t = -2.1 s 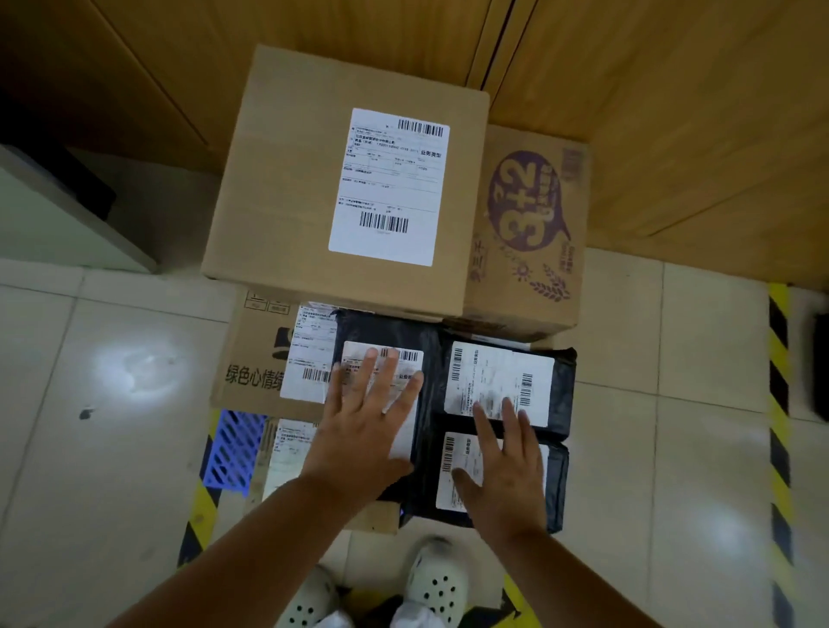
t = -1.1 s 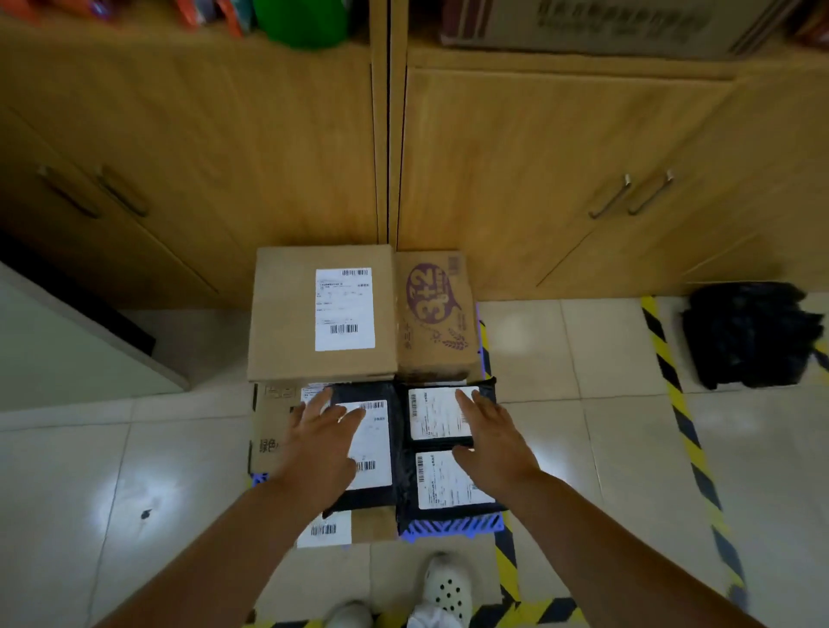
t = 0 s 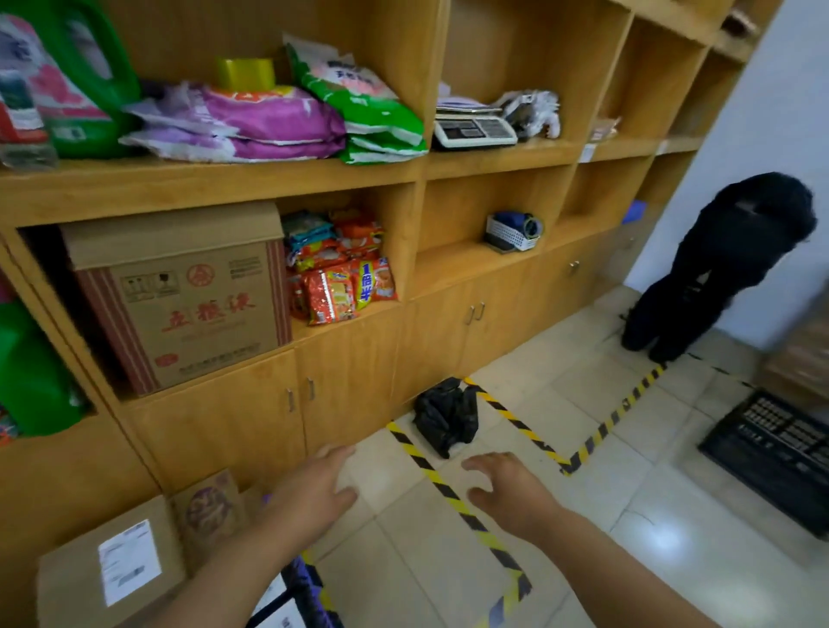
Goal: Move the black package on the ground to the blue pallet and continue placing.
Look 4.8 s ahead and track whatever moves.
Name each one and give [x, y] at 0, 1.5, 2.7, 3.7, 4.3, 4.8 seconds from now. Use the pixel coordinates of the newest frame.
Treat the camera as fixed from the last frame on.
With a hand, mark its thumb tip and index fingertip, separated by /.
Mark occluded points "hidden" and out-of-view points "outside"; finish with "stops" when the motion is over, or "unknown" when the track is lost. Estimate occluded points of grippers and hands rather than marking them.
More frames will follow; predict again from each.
flat black package with white label: [465, 416] [465, 416] [465, 416] [471, 413] [481, 371] [477, 322]
left hand: [360, 478]/[356, 433] [478, 299]/[474, 299] [472, 361]/[464, 358] [460, 384]/[455, 380] [481, 375]/[470, 377] [472, 318]/[471, 325]
right hand: [467, 482]/[459, 454] [548, 313]/[544, 309] [497, 362]/[491, 362] [473, 387]/[472, 385] [495, 343]/[495, 338] [498, 288]/[500, 282]

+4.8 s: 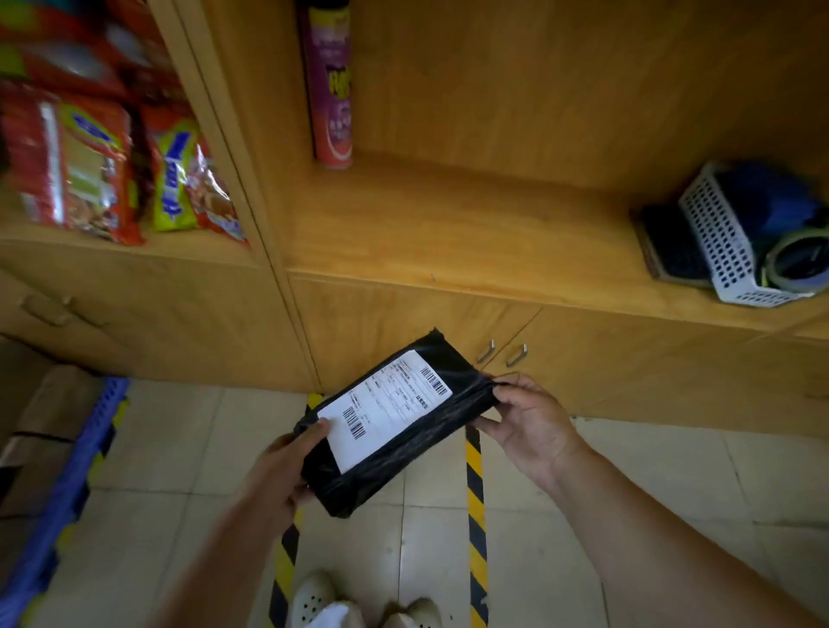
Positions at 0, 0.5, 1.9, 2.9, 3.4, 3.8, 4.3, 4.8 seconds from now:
flat black package with white label: [391, 421] [250, 412] hidden hidden hidden hidden outside outside
left hand: [332, 426]/[329, 434] [124, 467]/[111, 448] unknown
right hand: [483, 395]/[493, 388] [369, 328]/[381, 337] unknown

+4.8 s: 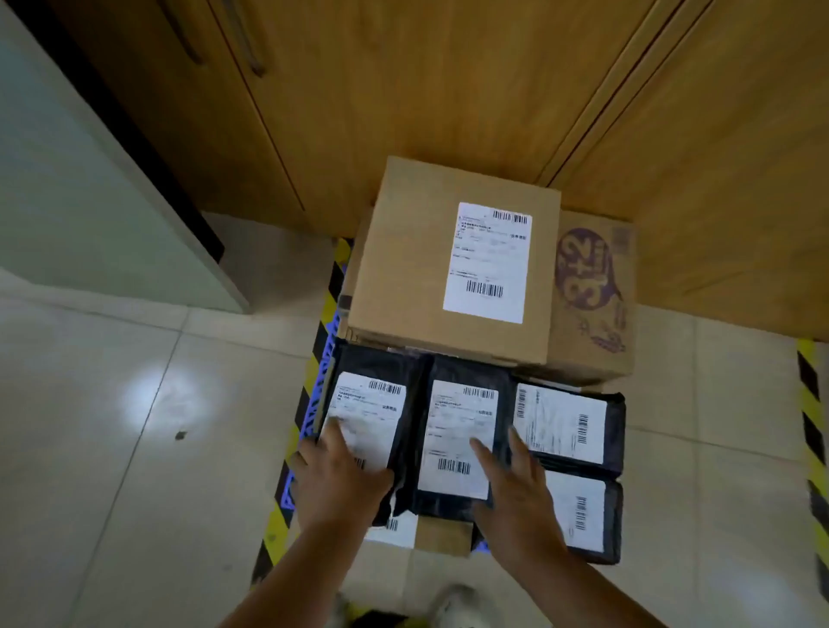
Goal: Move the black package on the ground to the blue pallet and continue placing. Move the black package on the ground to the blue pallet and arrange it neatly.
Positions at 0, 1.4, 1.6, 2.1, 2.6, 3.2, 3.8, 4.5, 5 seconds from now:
flat black package with white label: [365, 426] [383, 425] stops
left hand: [395, 468]/[330, 422] [397, 433]/[380, 359] [430, 406]/[413, 304] unknown
right hand: [482, 495]/[472, 427] [569, 486]/[576, 413] [715, 513]/[702, 431] unknown

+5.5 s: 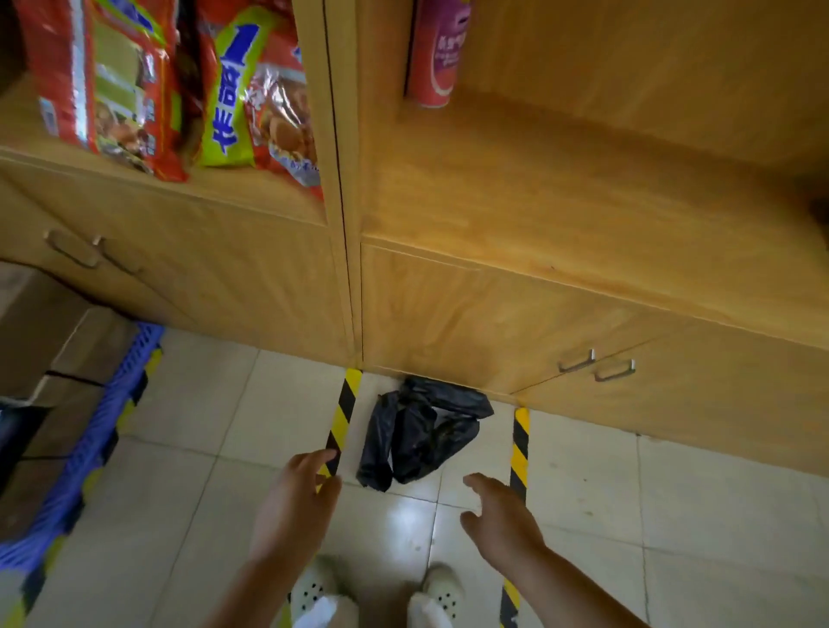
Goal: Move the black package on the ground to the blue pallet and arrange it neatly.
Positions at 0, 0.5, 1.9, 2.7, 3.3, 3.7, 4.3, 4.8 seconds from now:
wide crinkled black package with white label: [430, 444] [422, 438] [386, 411] [337, 438] outside hidden outside outside
left hand: [335, 469]/[334, 443] [343, 464]/[331, 434] [404, 480]/[387, 470] unknown
right hand: [463, 505]/[463, 468] [397, 441]/[440, 420] [502, 498]/[484, 509] unknown

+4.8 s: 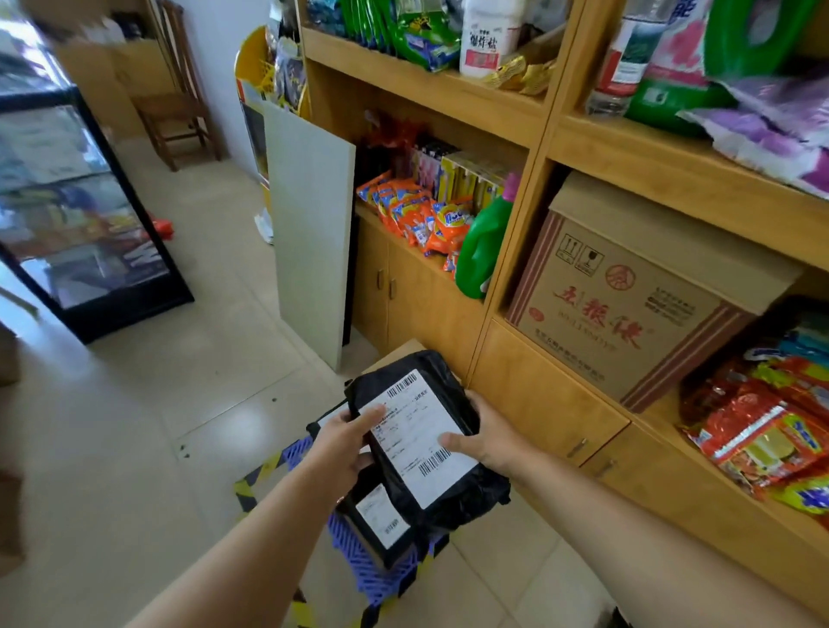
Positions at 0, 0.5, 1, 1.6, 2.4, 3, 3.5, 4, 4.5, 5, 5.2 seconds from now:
wide crinkled black package with white label: [422, 440] [361, 373] [365, 446] [403, 480] [409, 478] [408, 475] [409, 476] [409, 480] [407, 473] stops
left hand: [384, 410]/[386, 414] [343, 348]/[331, 349] [346, 423]/[345, 422] [377, 467]/[378, 424] [373, 436]/[363, 413] [368, 431]/[361, 411] [377, 473]/[386, 445] [362, 431]/[357, 407] [373, 476]/[385, 449] [372, 473]/[391, 448] [363, 460]/[381, 443]
right hand: [429, 442]/[454, 394] [346, 398]/[397, 350] [359, 466]/[401, 430] [397, 508]/[422, 473] [395, 486]/[407, 465] [395, 481]/[404, 461] [409, 491]/[441, 492] [412, 485]/[432, 488] [398, 485]/[427, 485] [393, 503]/[416, 482] [399, 486]/[413, 486]

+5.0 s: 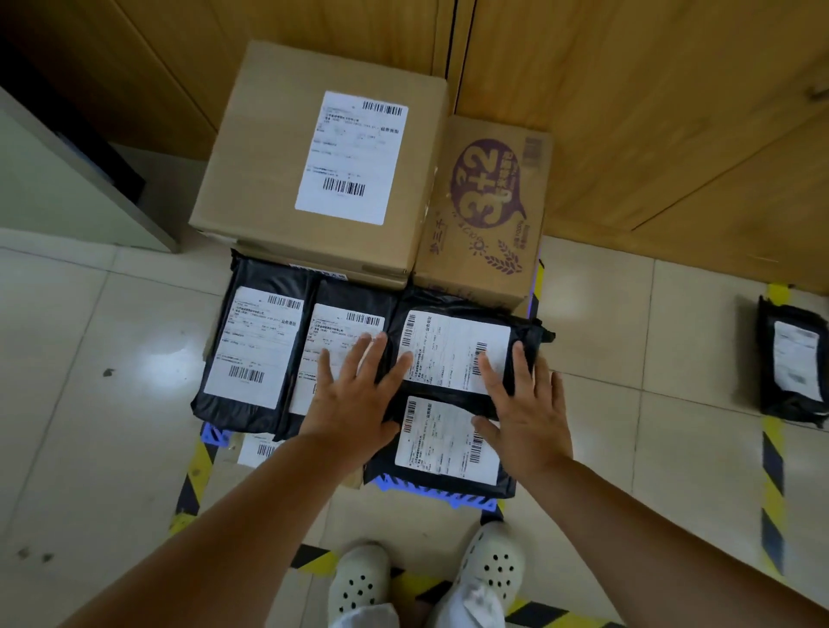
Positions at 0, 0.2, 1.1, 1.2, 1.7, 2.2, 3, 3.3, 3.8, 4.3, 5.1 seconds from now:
left hand: [400, 410]/[404, 338] [377, 435]/[390, 359] unknown
right hand: [473, 420]/[489, 355] [511, 427]/[525, 392] unknown

